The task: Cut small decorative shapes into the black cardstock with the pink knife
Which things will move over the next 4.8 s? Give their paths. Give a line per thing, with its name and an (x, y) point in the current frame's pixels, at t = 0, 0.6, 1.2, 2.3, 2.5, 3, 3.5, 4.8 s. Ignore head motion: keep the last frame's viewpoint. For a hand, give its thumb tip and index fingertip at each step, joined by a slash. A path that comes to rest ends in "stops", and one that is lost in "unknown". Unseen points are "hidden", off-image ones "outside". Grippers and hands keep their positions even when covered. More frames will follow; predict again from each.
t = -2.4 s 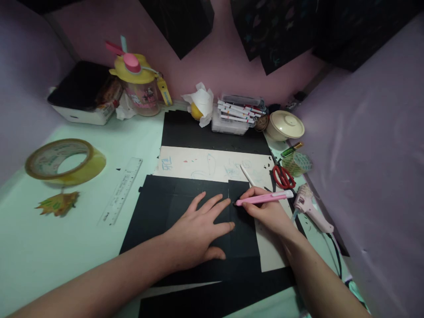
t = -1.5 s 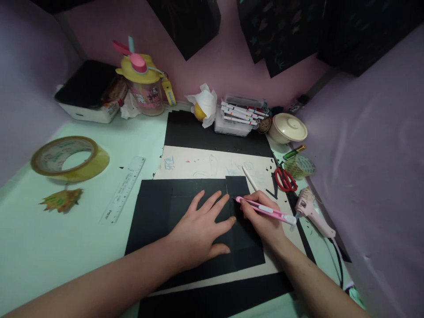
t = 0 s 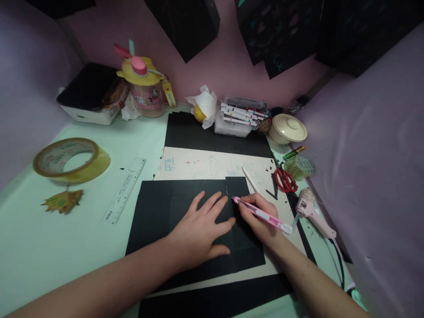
pink craft knife: (262, 215) (259, 215) (253, 229) (253, 229) (256, 231) (256, 230) (262, 219) (256, 210)
right hand: (241, 204)/(240, 205) (239, 205)/(238, 205) (238, 210)/(233, 215) (237, 209)/(236, 215) (237, 210)/(239, 219) (237, 210)/(237, 216) (241, 206)/(241, 208) (240, 198)/(237, 187)

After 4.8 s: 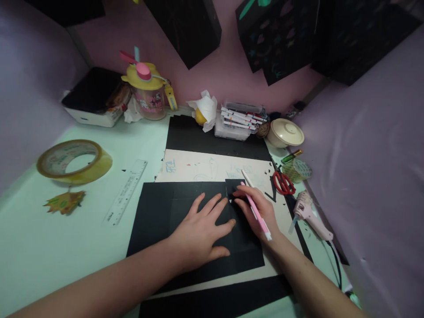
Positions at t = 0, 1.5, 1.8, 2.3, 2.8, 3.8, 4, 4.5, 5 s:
pink craft knife: (256, 212) (271, 209) (265, 210) (264, 210) (265, 211) (264, 212) (264, 212) (273, 207) (281, 204)
right hand: (240, 200)/(237, 189) (250, 199)/(248, 199) (246, 206)/(244, 205) (245, 207)/(241, 206) (245, 206)/(242, 204) (245, 206)/(243, 205) (244, 207)/(242, 206) (253, 198)/(252, 195) (260, 193)/(260, 187)

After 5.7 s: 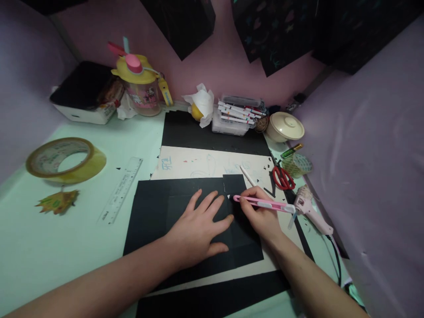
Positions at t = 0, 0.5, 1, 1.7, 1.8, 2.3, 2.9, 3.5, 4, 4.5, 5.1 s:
pink craft knife: (264, 203) (260, 202) (260, 203) (267, 203) (266, 204) (264, 209) (261, 211) (257, 214) (255, 219) (257, 220) (257, 215)
black cardstock sheet: (193, 227) (194, 227) (194, 227) (193, 226) (193, 226) (193, 227) (194, 227) (194, 238) stops
left hand: (228, 247)/(233, 217) (228, 248)/(233, 218) (228, 247)/(233, 217) (229, 248)/(233, 218) (229, 248)/(233, 219) (229, 248)/(233, 219) (229, 248)/(234, 217) (229, 238)/(231, 205) stops

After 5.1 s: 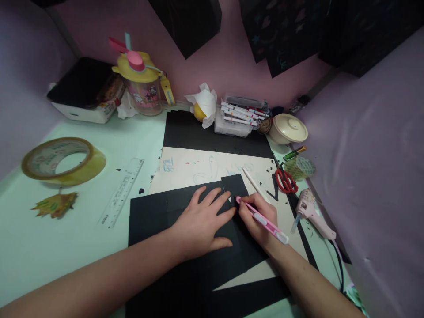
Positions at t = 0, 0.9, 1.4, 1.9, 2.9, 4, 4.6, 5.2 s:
pink craft knife: (262, 220) (260, 221) (260, 222) (264, 221) (259, 226) (259, 224) (276, 203) (268, 203)
right hand: (242, 203)/(242, 206) (240, 203)/(240, 206) (242, 205)/(241, 208) (244, 205)/(242, 207) (240, 205)/(241, 211) (240, 205)/(239, 210) (254, 198)/(251, 197) (248, 205)/(244, 204)

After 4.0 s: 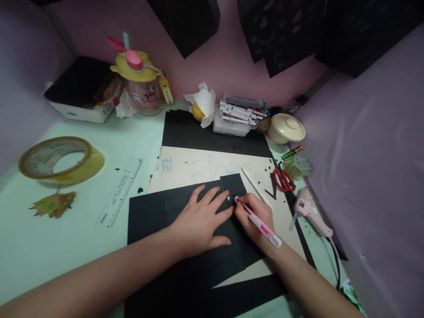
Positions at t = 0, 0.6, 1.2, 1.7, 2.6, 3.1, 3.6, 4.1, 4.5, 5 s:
pink craft knife: (257, 222) (274, 201) (266, 202) (266, 202) (266, 203) (270, 203) (266, 206) (266, 206) (272, 203) (268, 208)
right hand: (239, 204)/(238, 208) (252, 196)/(249, 196) (246, 203)/(242, 202) (245, 202)/(242, 202) (244, 202)/(242, 202) (247, 201)/(245, 201) (244, 204)/(242, 204) (244, 203)/(242, 203) (249, 196)/(249, 198) (245, 199)/(245, 202)

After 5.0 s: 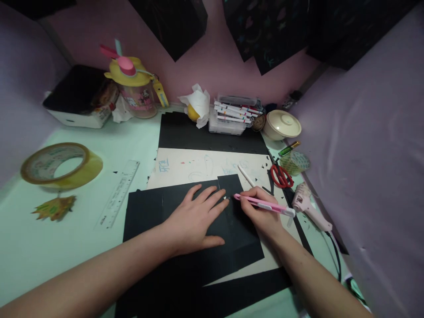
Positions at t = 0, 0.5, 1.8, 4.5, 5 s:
pink craft knife: (264, 205) (261, 206) (260, 213) (258, 219) (259, 219)
black cardstock sheet: (191, 235) (192, 236) (192, 235) (199, 249) (199, 249)
right hand: (241, 196)/(242, 200) (240, 197)/(240, 202) (239, 201)/(239, 205) (235, 212)/(236, 205) (236, 216)/(237, 204)

